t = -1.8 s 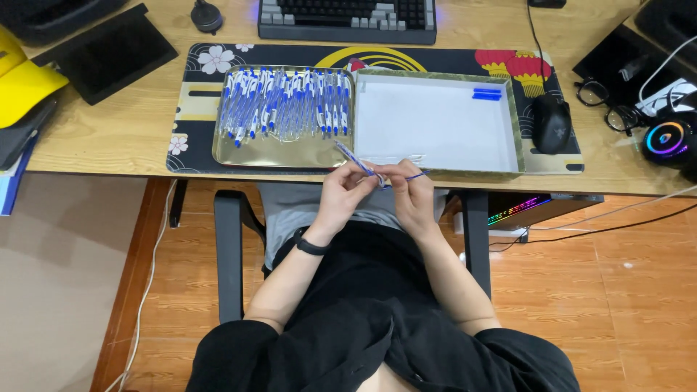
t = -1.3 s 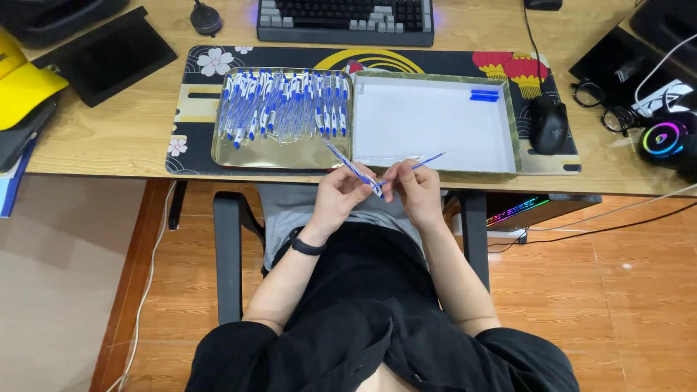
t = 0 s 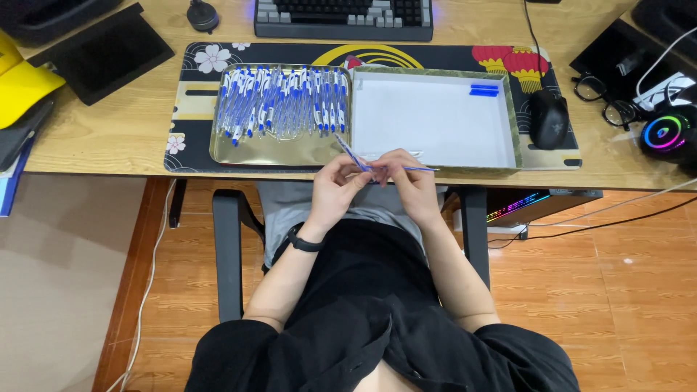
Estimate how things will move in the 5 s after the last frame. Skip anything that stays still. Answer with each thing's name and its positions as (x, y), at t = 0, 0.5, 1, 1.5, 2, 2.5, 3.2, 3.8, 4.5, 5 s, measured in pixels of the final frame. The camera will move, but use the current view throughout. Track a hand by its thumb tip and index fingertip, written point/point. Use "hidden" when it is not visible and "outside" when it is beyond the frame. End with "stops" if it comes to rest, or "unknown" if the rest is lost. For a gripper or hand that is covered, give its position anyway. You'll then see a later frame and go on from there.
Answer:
clear pen barrel with white clip: (353, 155) (332, 158) (333, 157) (324, 151) (318, 148) (310, 144) (305, 143) (302, 141) (304, 141) (309, 141)
thin blue ink refill: (408, 169) (402, 161) (412, 163) (408, 164) (413, 183) (433, 180) (465, 116) (459, 112) (474, 97) (443, 100)
blue pen plunger: hidden (374, 164) (375, 163) (375, 159) (370, 161) (387, 159) (469, 89) stops
left hand: (371, 173)/(365, 162) (360, 163)/(354, 154) (360, 163)/(354, 152) (346, 156)/(342, 148) (337, 151)/(337, 150) (323, 146)/(325, 148) (316, 145)/(316, 141) (316, 144)/(318, 142) (320, 146)/(321, 144) (324, 146)/(324, 145)
right hand: (388, 160)/(372, 165) (384, 159)/(372, 159) (379, 166)/(378, 160) (386, 161)/(385, 154) (384, 166)/(382, 157) (402, 162)/(402, 155) (486, 104)/(480, 108) (476, 113)/(472, 103) (478, 93)/(489, 87) (448, 88)/(449, 93)

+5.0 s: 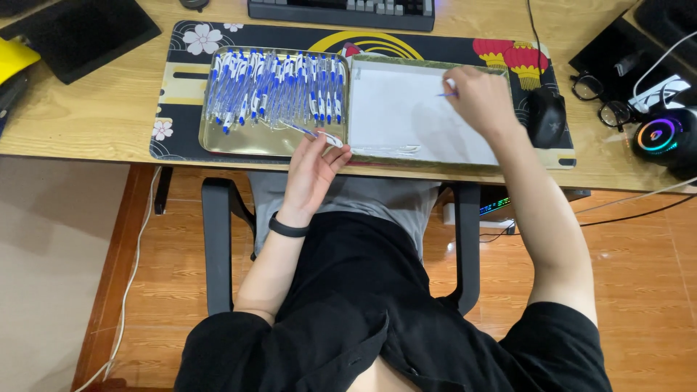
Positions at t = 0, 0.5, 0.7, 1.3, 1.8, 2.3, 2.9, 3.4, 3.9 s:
clear pen barrel with white clip: (308, 132) (311, 134) (311, 134) (302, 127) (281, 123) (259, 121) (264, 119) (265, 120) (272, 120)
thin blue ink refill: (445, 94) (365, 167) (363, 165) (351, 168) (340, 166) (383, 133) (424, 101) (443, 119) (463, 139)
thin blue ink refill: hidden (309, 133) (308, 134) (306, 131) (301, 131) (377, 106) (404, 102) (441, 125) (467, 158)
left hand: (324, 137)/(324, 136) (330, 139)/(329, 135) (332, 140)/(328, 135) (326, 140)/(323, 128) (292, 127)/(295, 121) (270, 125)/(274, 118) (273, 124)/(278, 118) (274, 126)/(280, 119) (283, 125)/(288, 119)
right hand: (452, 82)/(452, 87) (352, 155)/(365, 151) (353, 153)/(363, 147) (345, 150)/(351, 147) (332, 146)/(332, 142) (404, 114)/(400, 107) (420, 110)/(418, 102) (459, 128)/(458, 125) (459, 149)/(463, 147)

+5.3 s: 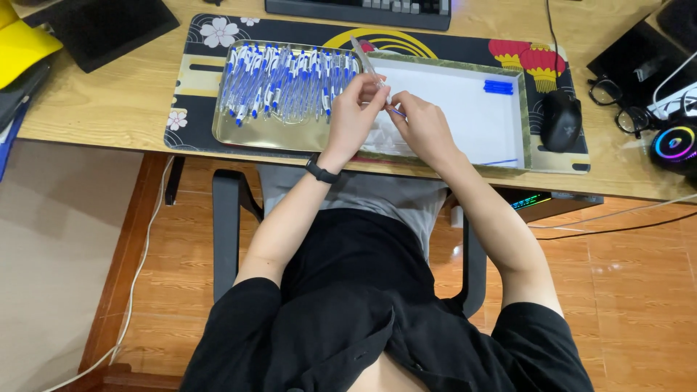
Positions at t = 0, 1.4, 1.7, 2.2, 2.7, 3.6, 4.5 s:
clear pen barrel with white clip: (367, 65) (341, 81) (379, 90) (401, 123) (379, 137) (394, 141) (394, 141)
thin blue ink refill: (396, 111) (402, 48) (427, 68) (441, 110) (436, 109) (426, 108) (465, 150)
left hand: (387, 89)/(385, 82) (347, 112)/(349, 97) (367, 107)/(374, 94) (389, 126)/(393, 121) (377, 136)/(375, 133) (317, 89)/(313, 85) (320, 100)/(319, 102)
right hand: (390, 112)/(395, 106) (388, 48)/(385, 69) (403, 63)/(392, 68) (427, 121)/(423, 112) (391, 141)/(393, 136) (407, 115)/(400, 119) (442, 145)/(427, 150)

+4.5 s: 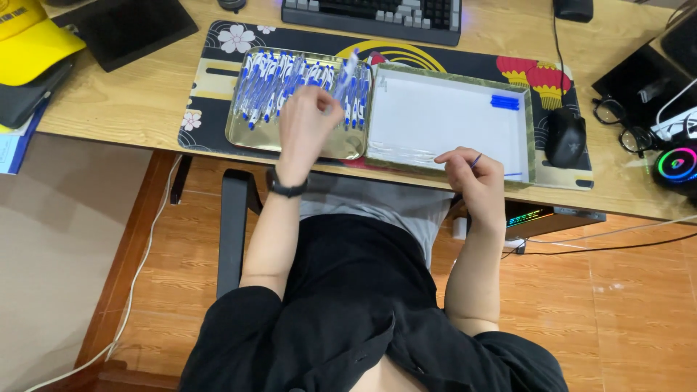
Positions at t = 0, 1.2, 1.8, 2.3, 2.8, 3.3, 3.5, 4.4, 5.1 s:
thin blue ink refill: (475, 161) (436, 165) (421, 169) (415, 180) (407, 187) (416, 164) (418, 166) (427, 162) (477, 160)
clear pen barrel with white clip: (344, 82) (386, 170) (374, 173) (381, 168) (380, 155) (378, 163) (376, 164) (382, 167) (384, 175)
blue pen plunger: (353, 59) (402, 152) (384, 145) (370, 131) (368, 131) (374, 136) (374, 130) (402, 156) (436, 156)
left hand: (335, 107)/(334, 109) (392, 167)/(395, 162) (369, 152)/(380, 156) (377, 149)/(379, 136) (376, 150)/(373, 136) (382, 156)/(380, 142) (380, 151)/(380, 139) (395, 170)/(389, 157) (403, 178)/(405, 164)
right hand: (452, 156)/(437, 159) (435, 150)/(407, 169) (410, 159)/(393, 161) (397, 164)/(384, 160) (388, 166)/(380, 154) (399, 158)/(391, 156) (408, 156)/(391, 157) (400, 161)/(403, 153) (445, 155)/(442, 148)

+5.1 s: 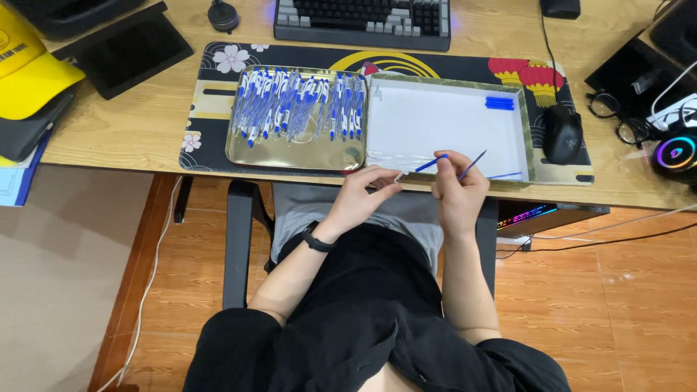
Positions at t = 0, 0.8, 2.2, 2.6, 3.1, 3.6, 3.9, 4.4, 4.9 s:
thin blue ink refill: (473, 164) (503, 92) (425, 177) (427, 144) (479, 100) (434, 109) (418, 123) (411, 133) (411, 136)
clear pen barrel with white clip: (381, 185) (376, 166) (390, 164) (409, 131) (454, 79) (411, 100) (408, 136) (400, 152) (400, 154)
blue pen plunger: (431, 163) (500, 97) stops
thin blue ink refill: hidden hidden (385, 163) (396, 145) (400, 151) (356, 130) (359, 128) (360, 130) (369, 127)
left hand: (400, 186)/(401, 173) (380, 169)/(384, 161) (351, 151)/(352, 142) (378, 163)/(379, 152) (390, 177)/(397, 169) (354, 153)/(358, 141) (357, 153)/(361, 141) stops
right hand: (440, 161)/(438, 155) (503, 99)/(506, 98) (401, 174)/(392, 156) (393, 146)/(392, 139) (438, 96)/(430, 90) (416, 120)/(416, 107) (411, 139)/(411, 133) (403, 145)/(404, 143) (404, 152)/(405, 148)

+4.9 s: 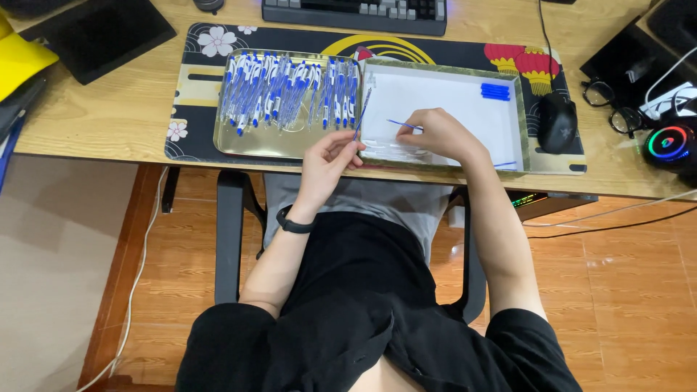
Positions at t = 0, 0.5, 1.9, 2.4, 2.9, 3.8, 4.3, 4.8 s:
thin blue ink refill: (405, 124) (410, 107) (394, 55) (380, 117) (454, 106) (484, 151) (465, 147) (459, 196)
thin blue ink refill: (363, 114) (377, 125) (358, 120) (362, 127) (452, 108) (488, 167) hidden hidden
left hand: (353, 144)/(357, 132) (364, 152)/(368, 141) (356, 146)/(360, 137) (361, 151)/(365, 139) (359, 151)/(369, 140) (369, 158)/(375, 142) (364, 154)/(366, 136) (341, 124)/(338, 112)
right hand: (399, 141)/(399, 136) (388, 104)/(376, 101) (384, 65)/(382, 86) (370, 129)/(367, 126) (447, 113)/(443, 106) (478, 168)/(480, 167) (458, 157)/(450, 158) (443, 204)/(429, 209)

